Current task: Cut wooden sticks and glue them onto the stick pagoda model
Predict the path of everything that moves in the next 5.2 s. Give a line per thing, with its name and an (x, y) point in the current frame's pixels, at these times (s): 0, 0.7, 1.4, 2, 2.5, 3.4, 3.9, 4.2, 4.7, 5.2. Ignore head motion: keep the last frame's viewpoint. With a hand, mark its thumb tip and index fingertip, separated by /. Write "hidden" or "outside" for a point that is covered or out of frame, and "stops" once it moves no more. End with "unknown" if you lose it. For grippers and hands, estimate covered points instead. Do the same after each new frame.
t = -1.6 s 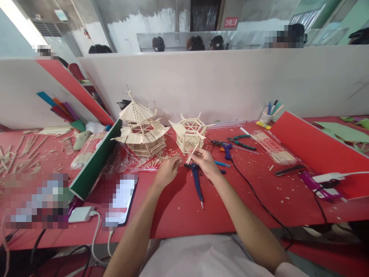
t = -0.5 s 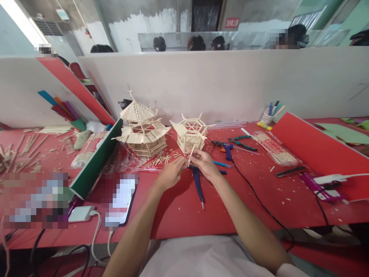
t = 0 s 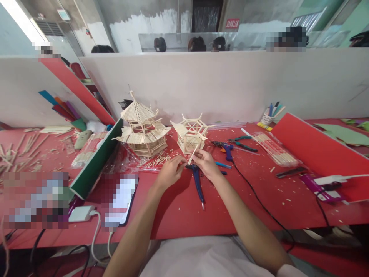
right hand: (191, 156)/(190, 152) (189, 158)/(188, 153) (189, 158)/(188, 153) (189, 157)/(190, 152) (189, 158)/(190, 153) (191, 157)/(191, 153) (190, 157)/(190, 152) (190, 157)/(190, 151) (188, 158)/(189, 153) (184, 161)/(185, 158)

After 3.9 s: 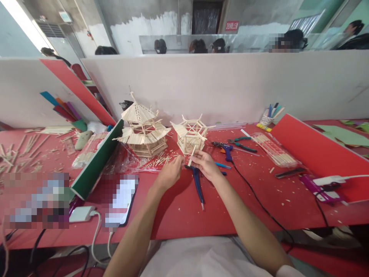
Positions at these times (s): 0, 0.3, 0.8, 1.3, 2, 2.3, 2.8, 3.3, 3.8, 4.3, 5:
blue-handled cutters: (198, 182) (198, 182) (198, 182) (198, 182) (198, 182) (198, 182) (198, 182) (198, 182) (198, 182) (197, 180) (192, 165)
thin wooden stick: (192, 155) (192, 155) (192, 154) (188, 157) (187, 158) (187, 157) (187, 157) (187, 158) (185, 157) (181, 156) (180, 157)
left hand: (179, 167)/(184, 165) (185, 167)/(190, 164) (184, 166)/(190, 166) (189, 165)/(182, 161) (188, 167)/(184, 163) (189, 165)/(185, 162) (189, 165)/(185, 163) (188, 167)/(184, 164) (186, 165)/(182, 165) (185, 165)/(180, 164) (183, 167)/(179, 166)
right hand: (190, 158)/(190, 152) (190, 157)/(190, 152) (188, 158)/(189, 154) (184, 161)/(185, 158) (185, 163)/(185, 158) (185, 162)/(185, 157) (185, 162)/(185, 158) (184, 164)/(186, 160) (190, 159)/(189, 154) (189, 181)/(195, 162) (192, 166)/(186, 161)

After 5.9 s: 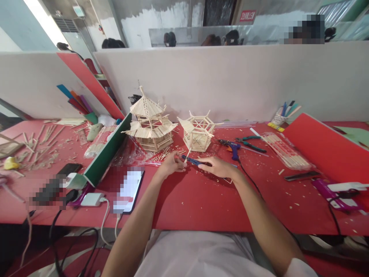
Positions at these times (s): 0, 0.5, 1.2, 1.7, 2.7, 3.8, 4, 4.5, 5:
blue-handled cutters: (196, 162) (196, 163) (196, 163) (196, 163) (197, 163) (199, 162) (206, 163) (213, 171) (219, 183)
thin wooden stick: (187, 155) (187, 156) (188, 156) (187, 156) (188, 158) (184, 151) (185, 154) (194, 165) (197, 168)
left hand: (190, 165)/(182, 158) (190, 165)/(181, 158) (190, 165)/(181, 159) (190, 165)/(181, 159) (185, 161)/(190, 151) (184, 162)/(188, 156) (180, 162)/(188, 160) (179, 168)/(194, 167) (187, 167)/(189, 168)
right hand: (199, 165)/(192, 161) (198, 165)/(191, 161) (198, 166)/(192, 163) (198, 167)/(191, 162) (200, 166)/(202, 167) (203, 166)/(209, 163) (209, 166)/(217, 162) (203, 166)/(208, 157) (199, 168)/(197, 169)

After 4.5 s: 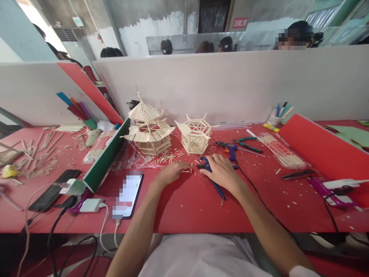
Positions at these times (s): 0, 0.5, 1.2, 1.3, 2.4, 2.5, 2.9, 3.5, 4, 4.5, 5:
blue-handled cutters: (210, 172) (216, 184) stops
short wooden stick piece: (186, 172) (185, 171) (186, 163) (185, 162) (187, 165) (188, 165) hidden hidden hidden hidden hidden
left hand: (178, 171)/(193, 169) (185, 170)/(187, 171) (182, 163)/(184, 164) (182, 162)/(185, 163) (192, 165)/(188, 164) (192, 164)/(188, 164) (192, 164)/(189, 162) (193, 168)/(194, 158) (193, 168)/(195, 156) (193, 166)/(188, 159) (191, 169)/(189, 163)
right hand: (201, 168)/(206, 159) (197, 170)/(195, 171) (194, 161)/(192, 163) (195, 159)/(193, 160) (190, 163)/(189, 161) stops

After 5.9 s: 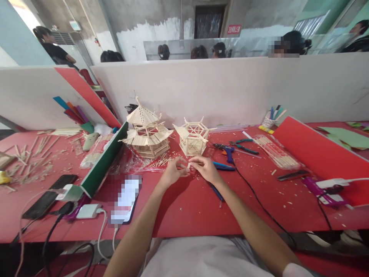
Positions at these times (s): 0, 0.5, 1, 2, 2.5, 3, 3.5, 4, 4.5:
thin wooden stick: (189, 165) (189, 166) (189, 170) (194, 170) (192, 169) (191, 173) stops
left hand: (192, 169)/(186, 164) (193, 169)/(186, 164) (188, 172)/(189, 166) (191, 171)/(190, 168) stops
right hand: (190, 163)/(189, 162) (191, 162)/(189, 163) (191, 166)/(193, 169) (196, 167)/(195, 170) (195, 167)/(194, 169) (193, 171)/(192, 173) (194, 170)/(194, 173) (195, 171)/(195, 173) (195, 168)/(194, 171)

